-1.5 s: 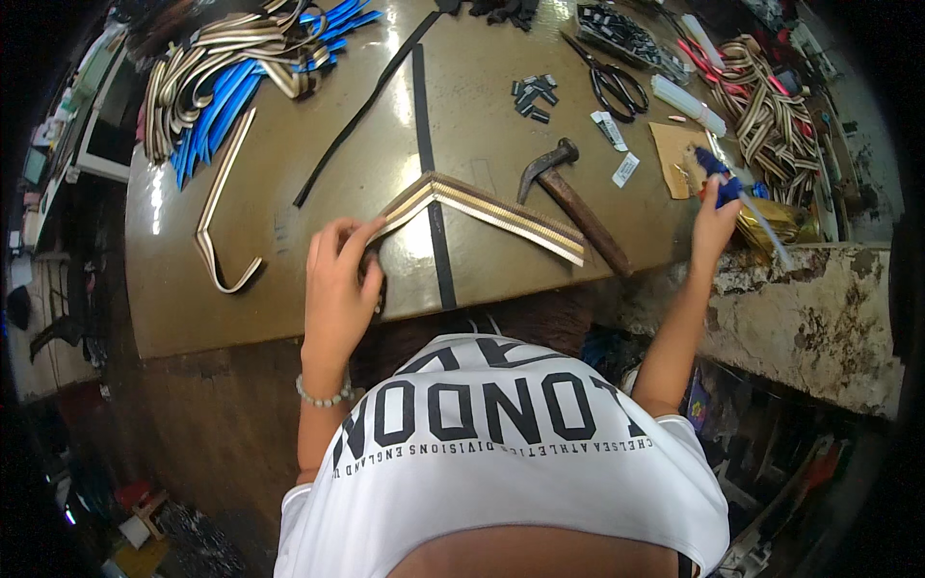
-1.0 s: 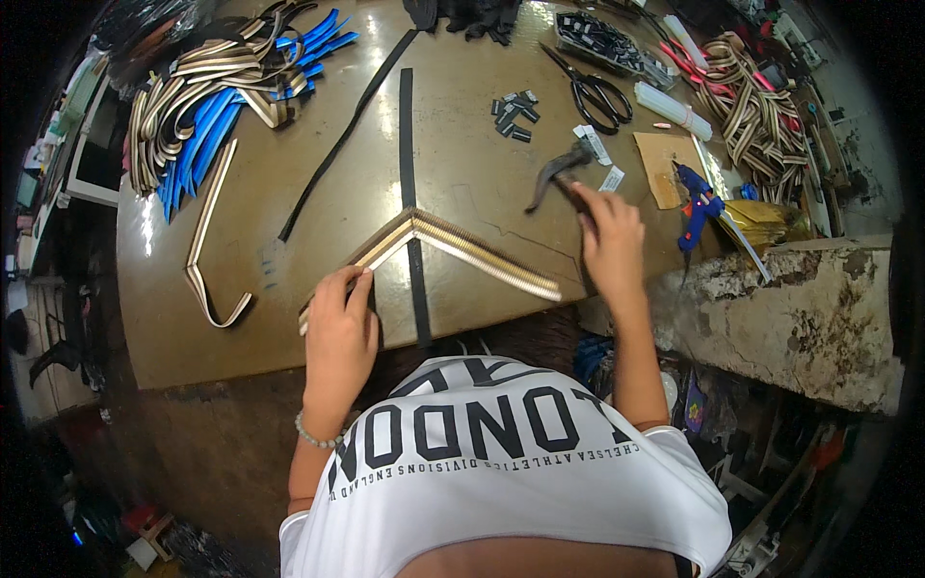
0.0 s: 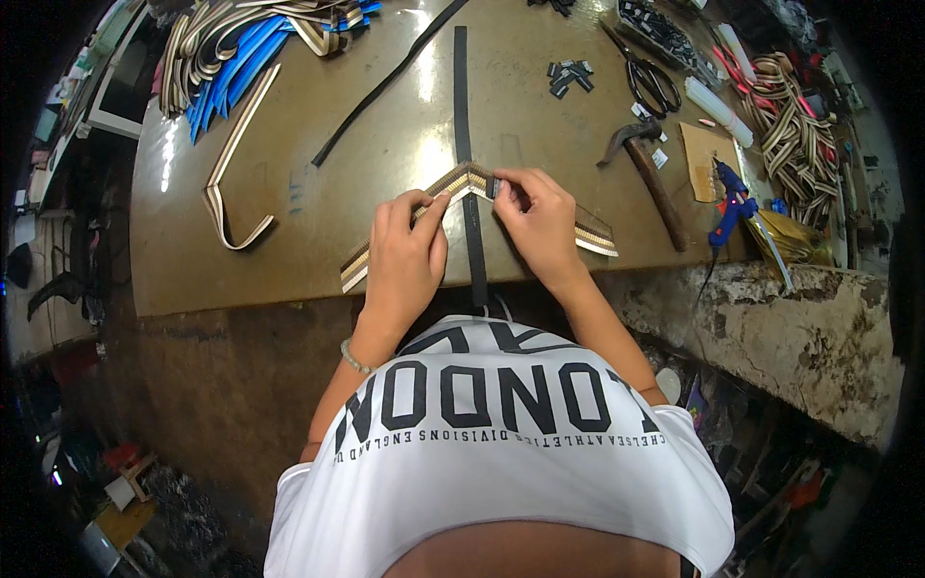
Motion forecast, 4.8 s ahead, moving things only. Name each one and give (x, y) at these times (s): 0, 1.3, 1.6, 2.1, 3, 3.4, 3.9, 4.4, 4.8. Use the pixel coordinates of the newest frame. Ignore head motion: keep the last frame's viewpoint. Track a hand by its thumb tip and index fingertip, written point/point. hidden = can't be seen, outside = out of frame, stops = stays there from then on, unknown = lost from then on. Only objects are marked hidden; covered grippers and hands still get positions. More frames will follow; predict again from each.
wooden-handled hammer: (649, 178) (649, 178) (649, 178) (649, 178) (646, 166) (549, 184) (610, 147) (617, 161) (617, 161)
brown striped V-shaped strap: (468, 178) (472, 181) (473, 182) (472, 184) (481, 192) (476, 191) (486, 176) (481, 196) (472, 165)
black ribbon strip: (464, 159) (464, 159) (488, 185) (471, 160) (475, 151) (475, 169) (483, 151) (493, 159) (482, 142)
left hand: (436, 232)/(445, 200) (466, 220)/(462, 204) (472, 204)/(463, 192) (475, 200)/(450, 177) (464, 200)/(473, 169) (423, 194)/(433, 162) (463, 196)/(452, 186) (461, 187)/(456, 175) (455, 163)/(452, 151)
right hand: (503, 188)/(498, 172) (491, 189)/(492, 172) (489, 192)/(490, 175) (458, 149)/(462, 147) (643, 167)/(657, 170) (532, 210)/(552, 216) (616, 156)/(620, 139) (484, 195)/(481, 211) (487, 190)/(475, 152)

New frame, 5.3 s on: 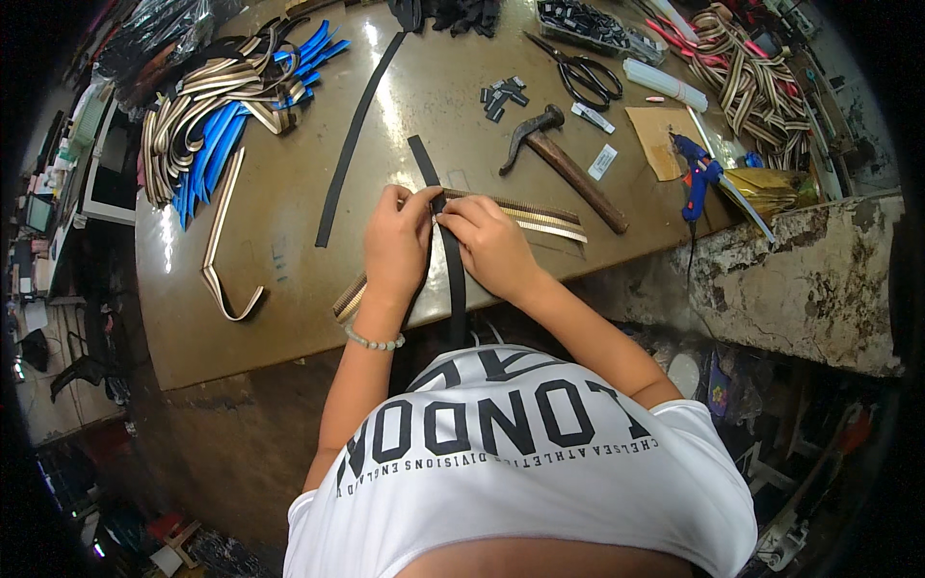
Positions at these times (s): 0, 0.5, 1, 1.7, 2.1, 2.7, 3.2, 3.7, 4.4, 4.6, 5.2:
blue hot glue gun: (699, 168) (699, 166) (503, 168) (531, 210) (704, 163) stops
black ribbon strip: (444, 224) (427, 241) stops
small white label: (601, 162) (601, 162) (601, 162) (601, 162) (601, 162) (486, 231) (439, 227) (520, 194) (439, 234) (436, 234) (434, 211)
small white label: hidden hidden hidden hidden hidden hidden (416, 238) (285, 302) (390, 267) (389, 268) (405, 235)
left hand: (426, 210)/(433, 186) (426, 202)/(424, 179) (425, 235)/(424, 218) (424, 234)/(424, 218) (421, 238)/(423, 221) (481, 244)/(476, 227) (421, 237)/(412, 233) (257, 257)/(265, 240) (427, 243)/(420, 229) (430, 243)/(422, 226) (430, 216)/(422, 219)
right hand: (460, 233)/(445, 218) (696, 198)/(712, 217) (505, 186)/(517, 150) (547, 221)/(556, 191) (671, 180)/(683, 189) (497, 256)/(485, 203) (464, 232)/(456, 224) (526, 206)/(529, 190) (456, 236)/(452, 217) (451, 236)/(442, 228) (441, 209)/(448, 210)

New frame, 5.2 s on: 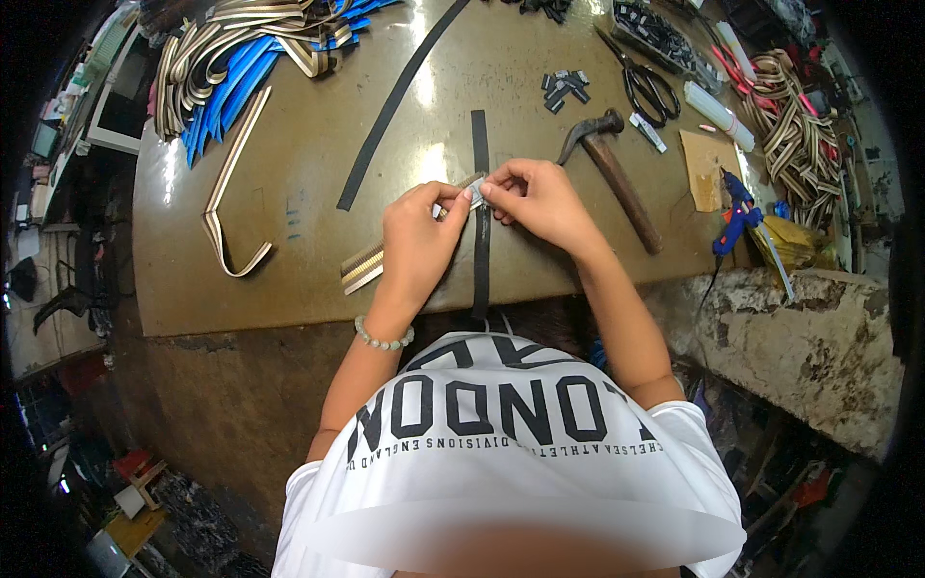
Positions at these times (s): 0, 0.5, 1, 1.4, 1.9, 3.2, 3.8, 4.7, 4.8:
wooden-handled hammer: (614, 178) (614, 178) (614, 178) (614, 178) (595, 172) (645, 195) (629, 210) stops
black ribbon strip: (483, 221) (483, 221) (500, 164) (487, 158) (481, 146) hidden hidden hidden hidden
black ribbon strip: (392, 98) (392, 98) (392, 98) (392, 98) (392, 98) (403, 83) (453, 157) stops
left hand: (468, 197)/(457, 197) (468, 195)/(456, 185) (467, 198)/(463, 190) (484, 198)/(473, 177) (432, 205)/(440, 180) (378, 171)/(354, 161) (443, 229)/(432, 241) (456, 277)/(453, 234) (456, 279)/(455, 235)
right hand: (481, 191)/(486, 193) (510, 216)/(531, 198) (495, 175)/(482, 156) (484, 119)/(478, 105) (586, 201)/(595, 206) (648, 208)/(659, 208) (446, 153)/(430, 161) (724, 217)/(747, 236) (726, 199)/(743, 209)

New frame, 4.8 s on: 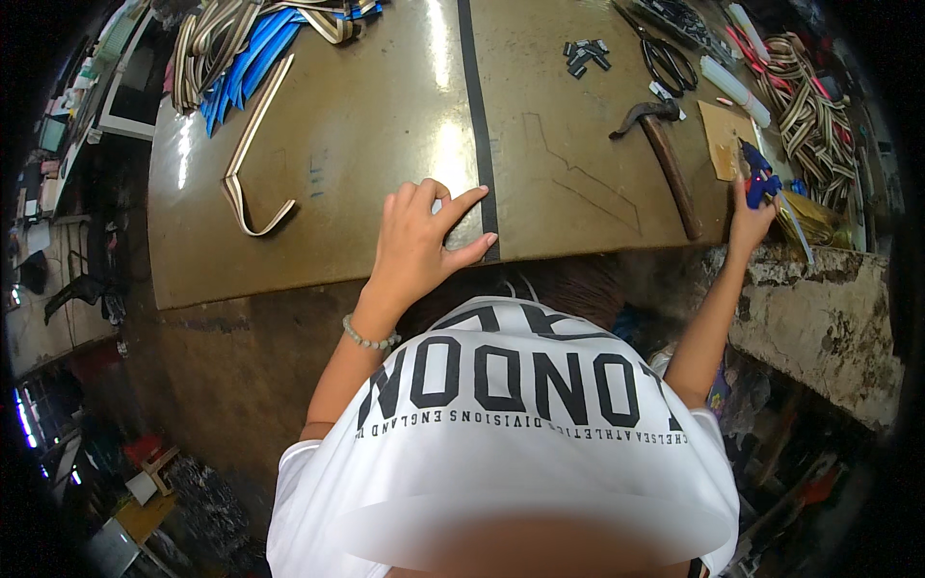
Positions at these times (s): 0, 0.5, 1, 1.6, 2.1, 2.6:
blue hot glue gun: (759, 175) (555, 127) (540, 93) (751, 161) stops
brown striped V-shaped strap: (231, 178) (231, 178) (231, 178) (234, 177) (358, 94) (483, 140)
left hand: (483, 237)/(482, 192) (488, 241)/(485, 195) (489, 240)/(483, 192) (238, 184)/(222, 201) (336, 141)/(328, 116) (470, 139)/(448, 144)
right hand: (745, 171)/(761, 183) (547, 148)/(565, 115) (536, 114)/(550, 82) (739, 179)/(745, 206) (523, 41)/outside (498, 138)/(505, 126)

